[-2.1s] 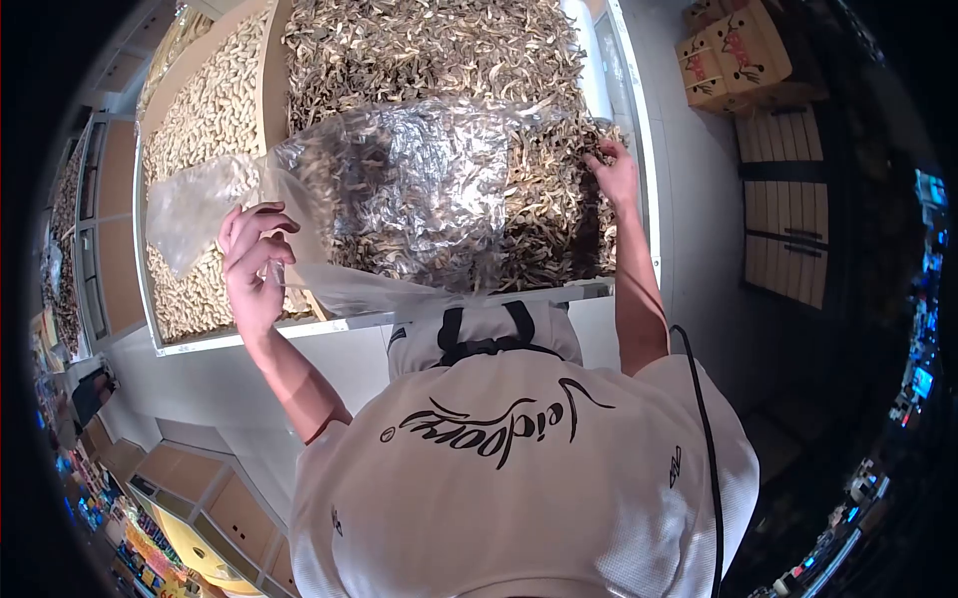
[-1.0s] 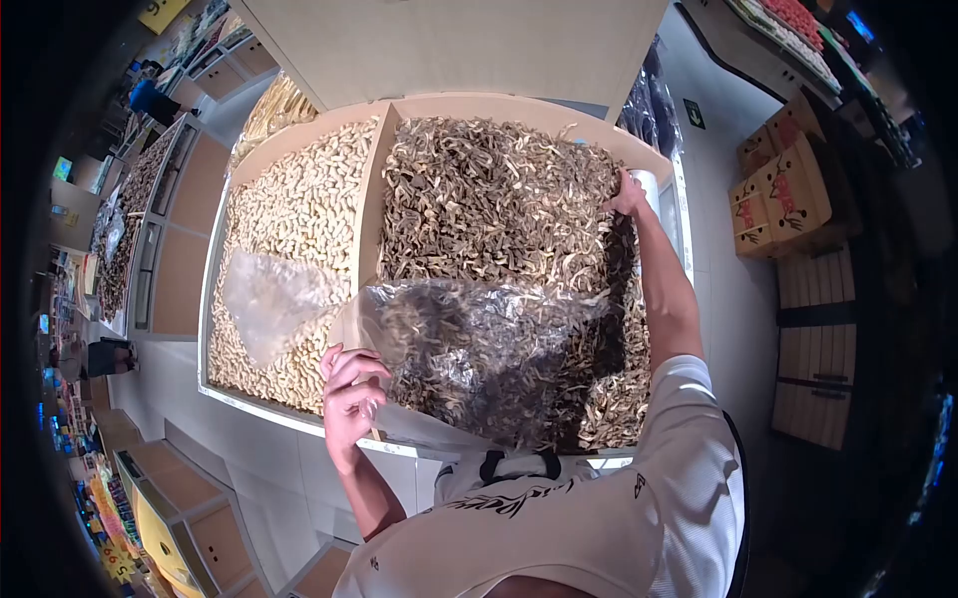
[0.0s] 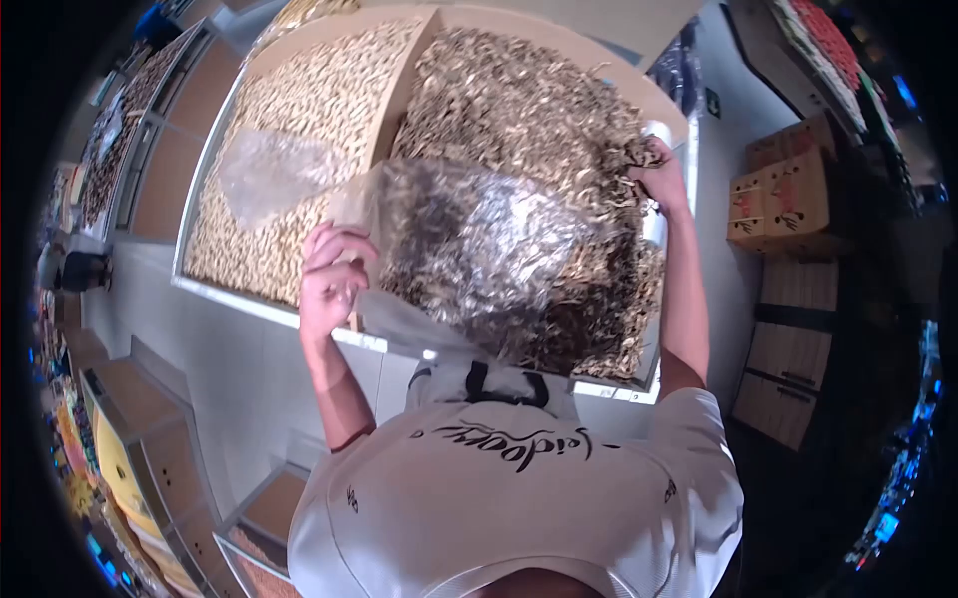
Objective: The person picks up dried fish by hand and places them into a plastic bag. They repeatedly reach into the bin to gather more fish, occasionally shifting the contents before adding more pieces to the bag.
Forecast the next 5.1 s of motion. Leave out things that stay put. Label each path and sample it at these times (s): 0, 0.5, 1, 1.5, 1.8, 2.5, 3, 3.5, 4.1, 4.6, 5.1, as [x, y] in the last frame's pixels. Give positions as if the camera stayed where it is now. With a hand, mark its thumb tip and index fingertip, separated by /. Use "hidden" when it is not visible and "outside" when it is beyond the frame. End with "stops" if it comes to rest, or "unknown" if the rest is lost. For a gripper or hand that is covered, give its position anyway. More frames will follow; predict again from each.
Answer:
large clear plastic bag: [457, 257] [411, 302] [465, 290] [475, 268] [478, 259] [483, 254] [477, 266] [479, 272] [472, 277] [454, 278] [437, 274]
handful of dried fish: [641, 155] [433, 281] hidden hidden hidden hidden hidden hidden hidden hidden hidden
handful of dried fish: hidden hidden hidden hidden hidden hidden [614, 227] [614, 232] [659, 171] [623, 123] [427, 252]
left hand: [364, 273]/[361, 286] [349, 318]/[345, 327] [368, 307]/[357, 317] [375, 290]/[362, 301] [379, 282]/[367, 295] [398, 275]/[383, 289] [381, 298]/[371, 309] [384, 301]/[373, 310] [385, 304]/[374, 310] [377, 306]/[369, 309] [364, 304]/[358, 312]
right hand: [630, 171]/[635, 148] [417, 306]/[419, 267] [524, 274]/[525, 256] [634, 250]/[647, 241] [625, 199]/[650, 180] [597, 241]/[619, 205] [594, 236]/[622, 211] [601, 241]/[624, 215] [648, 182]/[666, 161] [606, 141]/[623, 111] [423, 263]/[424, 236]

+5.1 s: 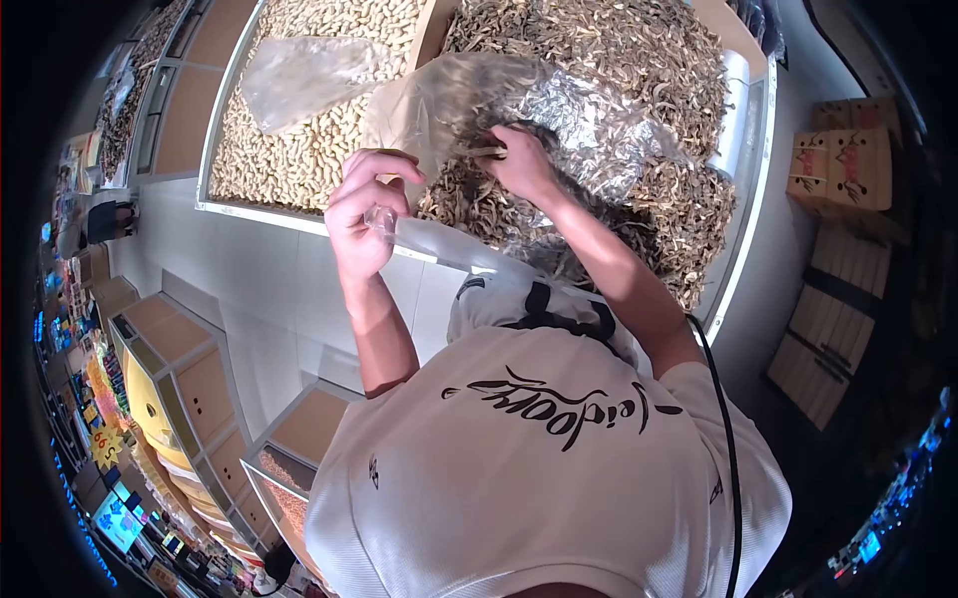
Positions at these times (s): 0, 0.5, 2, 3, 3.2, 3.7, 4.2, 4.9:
large clear plastic bag: [509, 164] [508, 152] [452, 153] [416, 163] [415, 165] [472, 156] [483, 173] [503, 153]
handful of dried fish: hidden hidden hidden [469, 48] [494, 33] [626, 35] [496, 168] hidden
left hand: [412, 198]/[403, 210] [418, 198]/[408, 206] [380, 240]/[361, 271] [360, 246]/[365, 272] [360, 236]/[365, 262] [404, 211]/[399, 229] [398, 225]/[395, 237] [415, 216]/[413, 225]
right hand: [480, 162]/[482, 133] [473, 223]/[445, 198] [480, 92]/[436, 55] [484, 67]/[452, 57] [498, 47]/[469, 35] [621, 51]/[617, 17] [499, 196]/[496, 164] [454, 248]/[424, 228]

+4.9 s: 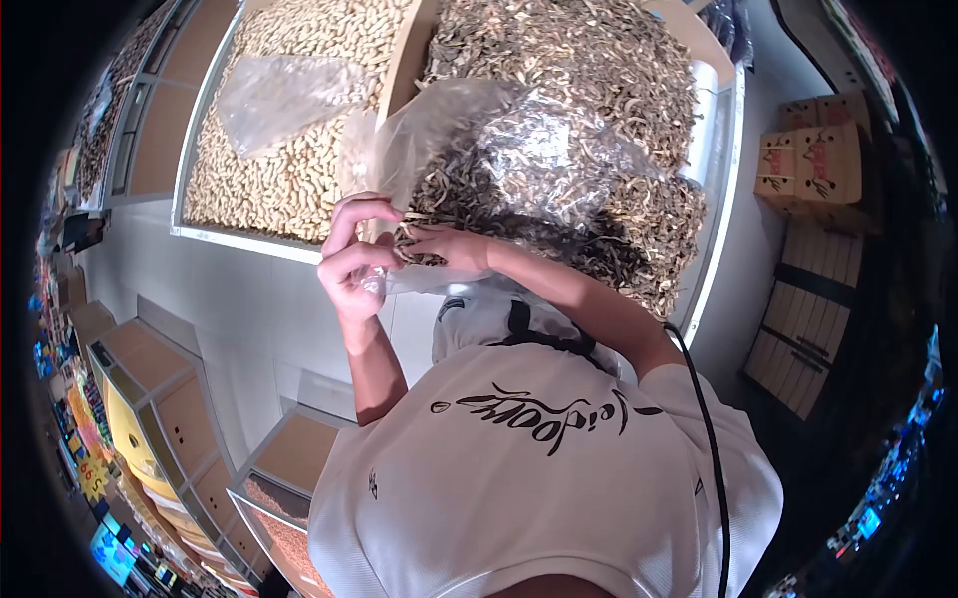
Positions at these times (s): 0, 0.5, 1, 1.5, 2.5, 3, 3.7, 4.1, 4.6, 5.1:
large clear plastic bag: [486, 179] [529, 198] [542, 208] [541, 214] [490, 212] [463, 204] [523, 205] [533, 204] [534, 208] [527, 203]
left hand: [402, 245]/[400, 254] [428, 239]/[419, 248] [444, 236]/[433, 246] [439, 249]/[431, 253] [388, 256]/[379, 271] [377, 258]/[379, 265] [405, 246]/[395, 252] [420, 234]/[409, 243] [424, 236]/[416, 245] [422, 250]/[414, 256]
right hand: [433, 270]/[402, 251] [646, 219]/[668, 204] [618, 268]/[649, 244] [596, 279]/[636, 244] [649, 254]/[675, 231] [451, 257]/[428, 208] [583, 226]/[590, 193] [656, 253]/[679, 244] [631, 262]/[660, 237] [587, 225]/[627, 168]

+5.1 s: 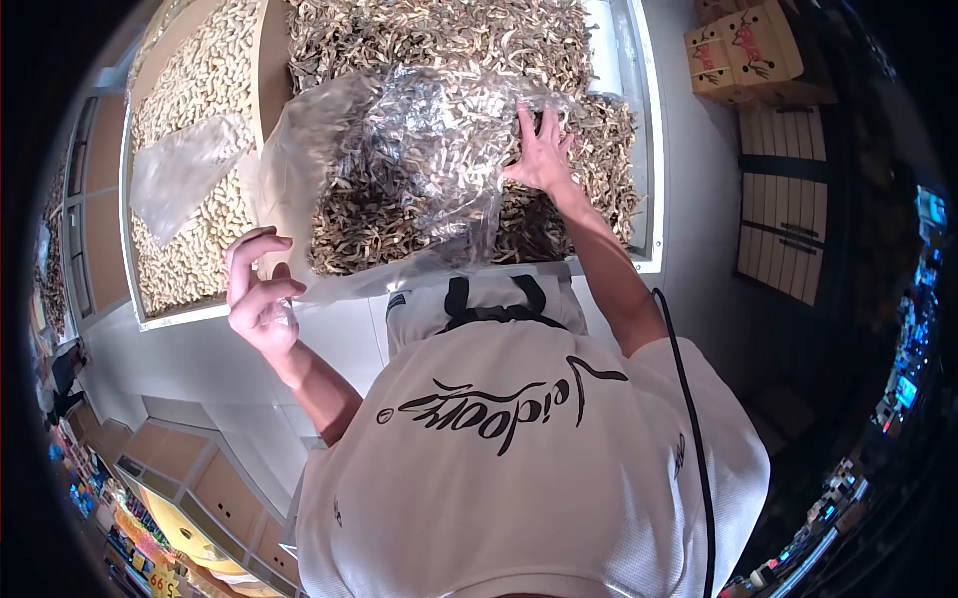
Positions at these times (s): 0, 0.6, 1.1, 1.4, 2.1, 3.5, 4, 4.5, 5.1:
large clear plastic bag: [386, 182] [393, 182] [392, 187] [385, 188] [376, 175] [276, 244] [284, 256] [294, 260] [318, 250]
handful of dried fish: hidden [536, 148] [573, 131] hidden hidden hidden hidden hidden hidden
handful of dried fish: hidden hidden hidden hidden hidden hidden hidden [336, 145] [357, 65]
left hand: [298, 273]/[295, 281] [303, 278]/[302, 280] [303, 280]/[302, 284] [299, 287]/[299, 287] [296, 276]/[294, 285] [231, 363]/[235, 363] [233, 368]/[252, 370] [238, 373]/[264, 375] [250, 237]/[262, 236]
right hand: [501, 175]/[523, 103] [517, 167]/[530, 132] [556, 140]/[571, 115] [536, 146]/[540, 113] [508, 69]/[539, 35] [339, 188]/[300, 141] [344, 165]/[315, 151] [349, 167]/[323, 151] [356, 85]/[340, 59]

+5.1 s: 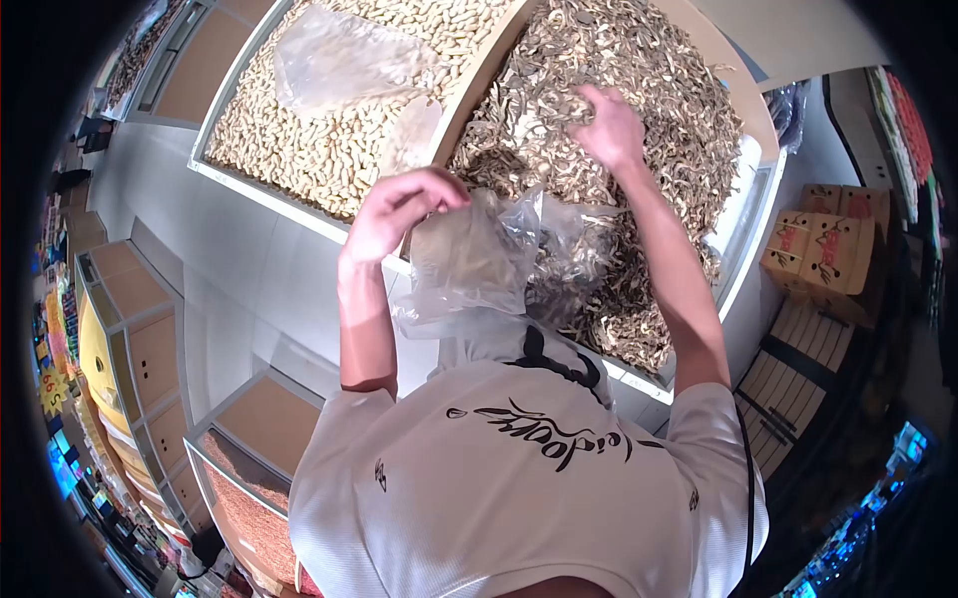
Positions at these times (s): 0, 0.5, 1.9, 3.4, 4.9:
large clear plastic bag: [501, 262] [509, 260] [523, 238] [540, 242] [530, 230]
handful of dried fish: [585, 114] [687, 178] [521, 217] hidden hidden
left hand: [439, 198]/[457, 209] [538, 207]/[534, 182] [494, 164]/[486, 168] [507, 151]/[503, 159] [377, 161]/[381, 163]
right hand: [573, 129]/[575, 96] [671, 186]/[694, 158] [501, 236]/[513, 210] [636, 247]/[648, 243] [644, 184]/[682, 170]

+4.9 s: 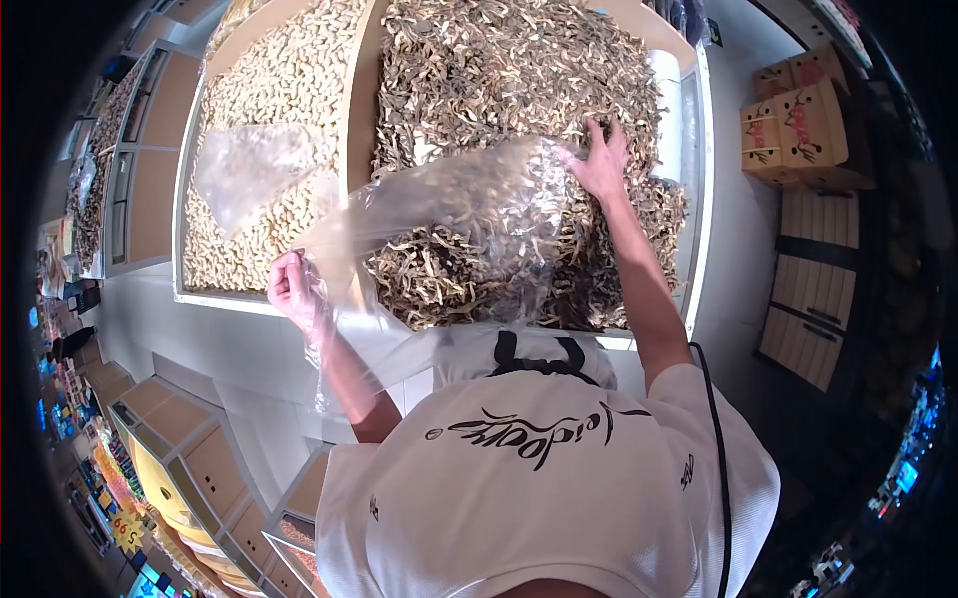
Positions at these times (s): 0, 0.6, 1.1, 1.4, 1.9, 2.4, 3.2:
left hand: [291, 256]/[296, 256] [275, 259]/[283, 258] [280, 259]/[289, 257] [292, 252]/[298, 250] [306, 247]/[313, 244] [305, 248]/[315, 244] [313, 244]/[321, 239]
right hand: [553, 152]/[588, 118] [498, 164]/[565, 112] [500, 192]/[513, 126] [494, 189]/[507, 132] [506, 172]/[522, 122] [515, 163]/[530, 116] [559, 151]/[576, 121]

